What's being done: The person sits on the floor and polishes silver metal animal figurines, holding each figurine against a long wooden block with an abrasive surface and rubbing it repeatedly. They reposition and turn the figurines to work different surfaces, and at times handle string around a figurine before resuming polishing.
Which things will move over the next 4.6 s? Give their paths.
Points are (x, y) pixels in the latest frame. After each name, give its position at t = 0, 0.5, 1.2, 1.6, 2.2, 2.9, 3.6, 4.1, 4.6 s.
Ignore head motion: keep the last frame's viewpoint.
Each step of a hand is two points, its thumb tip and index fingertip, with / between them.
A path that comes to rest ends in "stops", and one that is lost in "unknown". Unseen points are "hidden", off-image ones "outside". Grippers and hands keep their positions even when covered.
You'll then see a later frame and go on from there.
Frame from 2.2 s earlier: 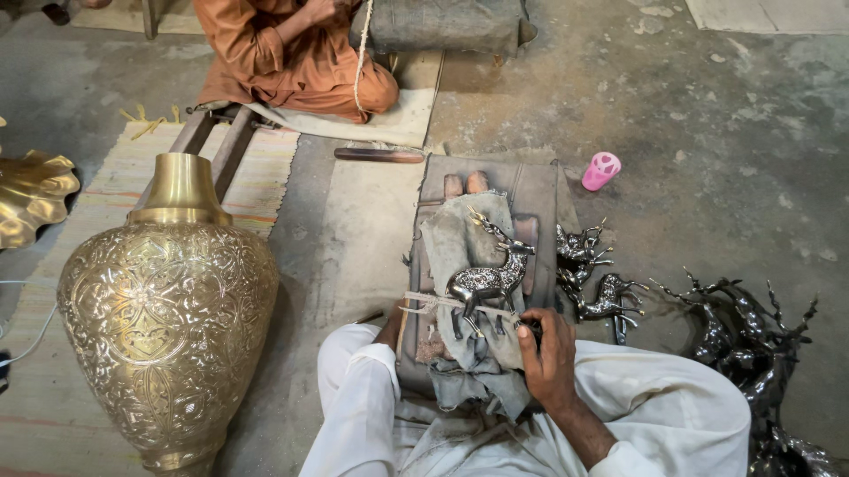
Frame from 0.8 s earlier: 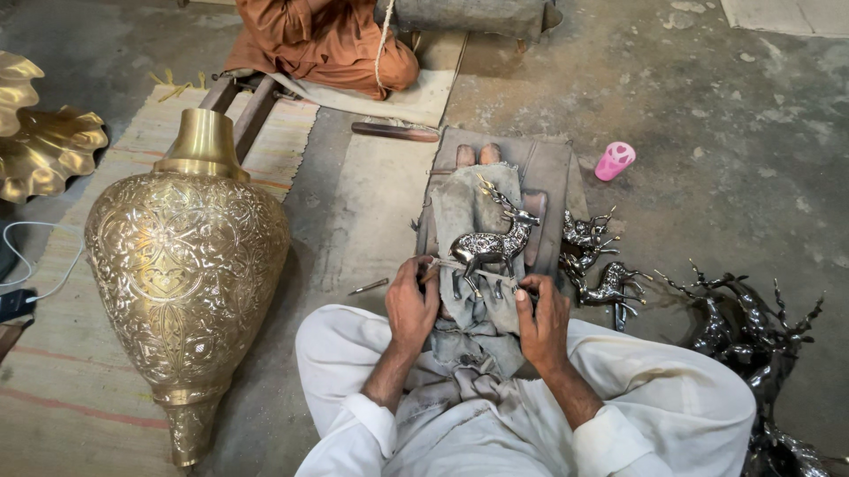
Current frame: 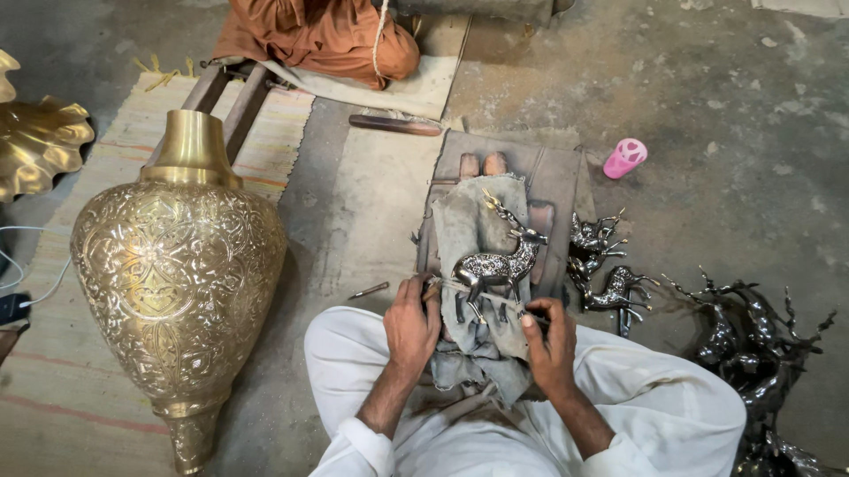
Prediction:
small brown-handled chisel: hidden (433, 283) (437, 278) (435, 280) (435, 282) (437, 280) (439, 282) (404, 279) (425, 241)
left hand: (432, 293)/(428, 274) (432, 287)/(427, 266) (435, 284)/(429, 265) (435, 286)/(426, 269) (434, 288)/(427, 266) (436, 286)/(427, 266) (438, 288)/(431, 265) (412, 271)/(416, 256) (447, 243)/(440, 216)
right hand: (523, 308)/(530, 295) (625, 351)/(624, 338) (606, 311)/(606, 306) (584, 304)/(588, 303) (579, 306)/(587, 308) (662, 284)/(653, 285) (559, 289)/(566, 281) (553, 272)/(546, 272) (588, 293)/(578, 292)

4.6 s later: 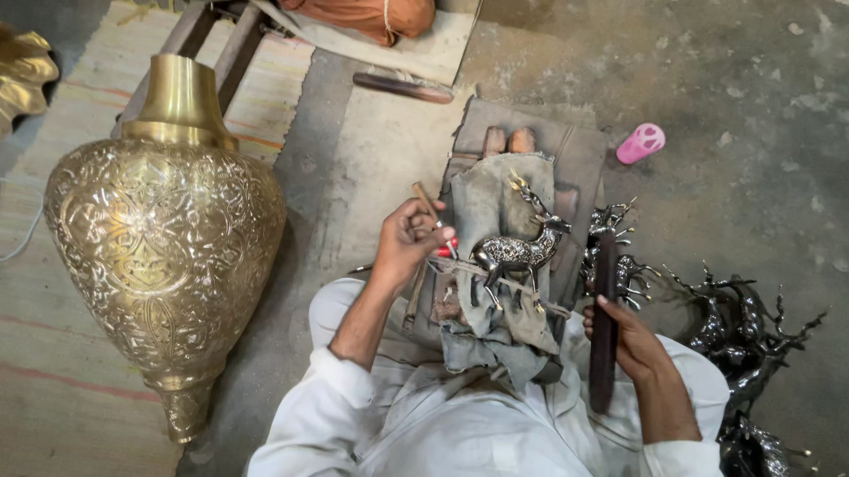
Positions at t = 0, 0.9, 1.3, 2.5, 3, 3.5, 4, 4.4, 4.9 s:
long dark wooden block: (604, 322) (622, 298) (622, 219) (603, 153) (613, 151) (620, 165) (635, 182) (614, 176) (638, 194)
small brown-handled chisel: (435, 220) (496, 207) (493, 208) (475, 216) (478, 221) (479, 225) (475, 228) (474, 232) (472, 234)
left hand: (458, 224)/(451, 195) (503, 230)/(508, 205) (502, 230)/(505, 208) (492, 233)/(488, 215) (487, 238)/(489, 219) (482, 238)/(485, 222) (479, 248)/(474, 229) (468, 248)/(471, 236) (476, 249)/(473, 234)
right hand: (593, 282)/(581, 278) (609, 288)/(595, 275) (608, 254)/(614, 223) (588, 183)/(592, 137) (613, 180)/(597, 143) (606, 186)/(596, 148) (618, 191)/(596, 165) (602, 198)/(594, 162) (617, 207)/(595, 178)

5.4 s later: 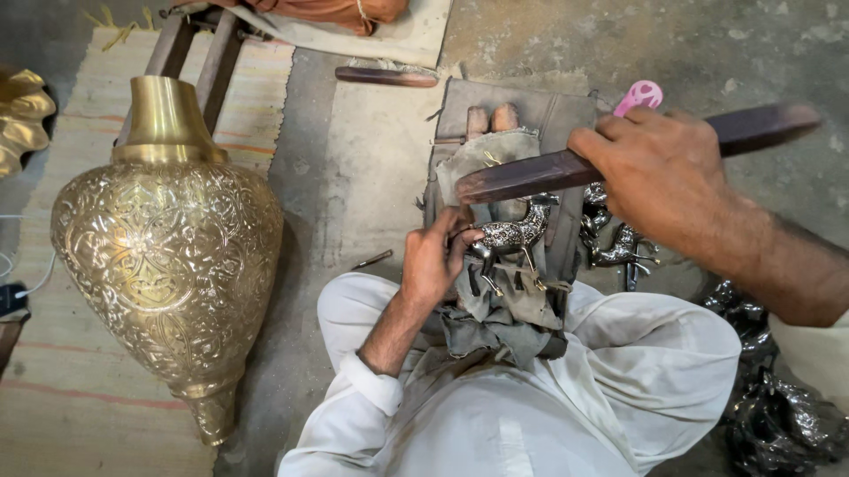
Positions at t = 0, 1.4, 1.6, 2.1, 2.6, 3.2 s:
long dark wooden block: (637, 155) (617, 167) (616, 169) (657, 169) (663, 168) (676, 173)
small brown-handled chisel: (466, 217) (470, 228) (477, 233) (480, 235) (484, 229) (493, 226)
left hand: (475, 231)/(463, 221) (472, 242)/(473, 225) (472, 245)/(478, 227) (475, 247)/(484, 231) (484, 244)/(482, 224) (490, 243)/(493, 222)
right hand: (617, 170)/(592, 144) (609, 182)/(593, 151) (604, 189)/(591, 155) (632, 184)/(602, 165) (637, 192)/(609, 160) (648, 191)/(623, 163)

